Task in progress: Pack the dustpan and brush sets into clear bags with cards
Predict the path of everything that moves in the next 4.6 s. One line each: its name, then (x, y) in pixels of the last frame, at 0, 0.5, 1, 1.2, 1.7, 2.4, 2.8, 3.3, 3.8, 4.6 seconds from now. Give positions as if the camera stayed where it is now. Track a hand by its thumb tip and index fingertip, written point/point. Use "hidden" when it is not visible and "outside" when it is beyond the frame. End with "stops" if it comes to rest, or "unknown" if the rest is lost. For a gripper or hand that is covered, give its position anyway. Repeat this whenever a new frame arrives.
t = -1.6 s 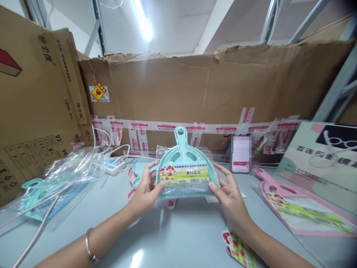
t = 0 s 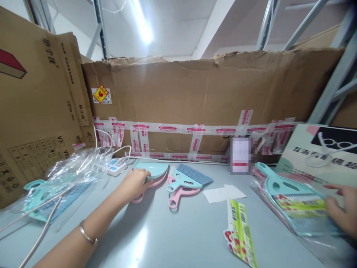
teal dustpan: (153, 172) (141, 168) (179, 196) (184, 208) (175, 184) (147, 155) (163, 180) (183, 206) (193, 222) (176, 193)
teal brush with blue bristles: (189, 179) (189, 179) (189, 179) (189, 179) (194, 172) (203, 159) (179, 189) (184, 198) (194, 214) (176, 186)
left hand: (151, 178)/(150, 180) (126, 168)/(135, 167) (151, 180)/(162, 184) (156, 182)/(171, 185) (162, 172)/(164, 171) (135, 154)/(136, 150) (159, 168)/(163, 168) (175, 184)/(176, 173) (184, 196)/(189, 186) (165, 173)/(167, 168)

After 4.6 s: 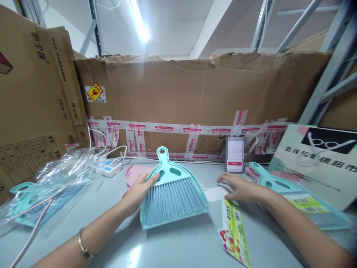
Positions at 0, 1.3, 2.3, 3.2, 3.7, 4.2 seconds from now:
teal dustpan: (172, 194) (176, 193) (185, 189) (180, 200) (182, 199) (188, 181)
teal brush with blue bristles: (171, 187) (174, 182) (180, 177) (175, 182) (176, 180) (185, 169)
green and yellow label card: (234, 231) (181, 198) (190, 190) (184, 198) (187, 197) (194, 183)
clear plastic bag: (70, 168) (70, 168) (68, 172) (161, 156) (169, 161) (177, 153)
left hand: (161, 173)/(162, 169) (167, 179)/(167, 172) (94, 159)/(87, 158) (159, 179)/(166, 178) (171, 196)/(181, 193) (168, 176)/(163, 167)
right hand: (226, 196)/(218, 184) (189, 193)/(190, 192) (193, 183)/(191, 172) (188, 189)/(183, 181) (190, 187)/(185, 178) (197, 180)/(197, 171)

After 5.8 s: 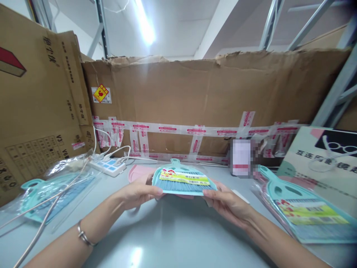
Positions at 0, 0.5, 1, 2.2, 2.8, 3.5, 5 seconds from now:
teal dustpan: (183, 181) (184, 169) (183, 173) (185, 174) (183, 172) (183, 171) hidden
teal brush with blue bristles: (181, 173) (183, 162) (181, 164) (184, 167) (183, 165) (181, 163) hidden
green and yellow label card: (184, 177) (186, 169) (185, 177) (187, 175) (187, 173) (183, 172) hidden
clear plastic bag: (183, 179) (183, 165) (182, 170) (185, 181) (183, 179) (183, 173) hidden
left hand: (164, 194)/(172, 174) (166, 183)/(170, 168) (169, 179)/(169, 176) (169, 179)/(163, 192) (165, 191)/(165, 167) (165, 176)/(160, 179) (158, 169)/(155, 164)
right hand: (202, 191)/(192, 173) (201, 184)/(197, 173) (199, 183)/(197, 182) (198, 186)/(200, 190) (199, 185)/(202, 189) (204, 185)/(206, 163) unknown

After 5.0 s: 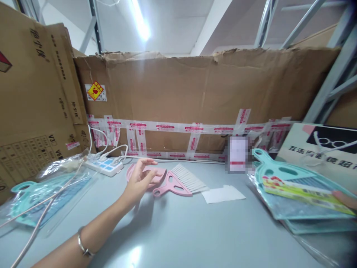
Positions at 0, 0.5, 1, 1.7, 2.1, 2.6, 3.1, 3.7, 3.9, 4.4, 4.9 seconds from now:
pink dustpan: (146, 175) (152, 177) (146, 173) (185, 189) (160, 171) (140, 153) (161, 183) (177, 202) (180, 204) (190, 221) (190, 221)
pink brush with white bristles: (178, 183) (178, 183) (178, 183) (178, 183) (178, 183) (177, 183) (179, 193) (178, 198) (180, 199) (190, 210) (189, 209)
left hand: (156, 168)/(153, 163) (153, 171)/(154, 167) (144, 182)/(150, 184) (157, 178)/(164, 177) (144, 160)/(144, 155) (122, 154)/(121, 146) (157, 169)/(162, 163) (173, 185)/(177, 176) (174, 185)/(178, 178) (180, 193)/(182, 198) (179, 192)/(180, 199)

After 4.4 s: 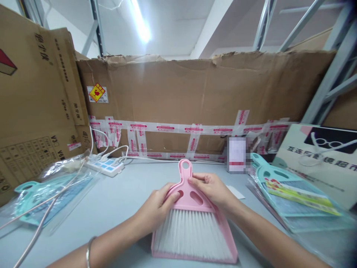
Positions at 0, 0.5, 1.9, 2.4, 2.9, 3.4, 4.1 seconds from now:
pink dustpan: (190, 220) (190, 220) (191, 225) (190, 226) (189, 228) (192, 230) (191, 232)
pink brush with white bristles: (190, 208) (189, 208) (192, 213) (191, 214) (188, 216) (189, 219) (188, 220)
left hand: (180, 192)/(182, 197) (179, 191)/(180, 198) (179, 192)/(177, 203) (177, 193)/(176, 204) (177, 194)/(177, 204) (178, 197)/(177, 207) (178, 198)/(175, 206)
right hand: (187, 177)/(180, 181) (185, 178)/(181, 185) (187, 177)/(189, 187) (187, 180)/(189, 189) (187, 182)/(192, 192) (187, 183)/(191, 191) (186, 186)/(190, 193)

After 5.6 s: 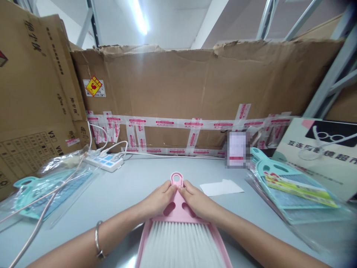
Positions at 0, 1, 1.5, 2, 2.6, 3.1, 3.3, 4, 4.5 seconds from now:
pink dustpan: (180, 231) (172, 207) (166, 190) (175, 212) (181, 218) (185, 226) (185, 226) (180, 216) (185, 225)
pink brush with white bristles: (178, 221) (180, 206) (193, 186) (181, 209) (183, 211) (186, 221) (185, 221) (179, 206) (184, 215)
left hand: (176, 183)/(177, 193) (169, 173)/(172, 166) (157, 166)/(158, 164) (173, 177)/(177, 167) (177, 179)/(180, 176) (183, 188)/(184, 187) (182, 187)/(184, 187) (176, 185)/(177, 181) (178, 189)/(181, 187)
right hand: (178, 184)/(180, 192) (175, 194)/(179, 191) (188, 184)/(192, 183) (179, 189)/(186, 197) (184, 178)/(185, 173) (180, 189)/(175, 193) (178, 187)/(176, 193) (180, 181)/(180, 195) (178, 183)/(178, 194)

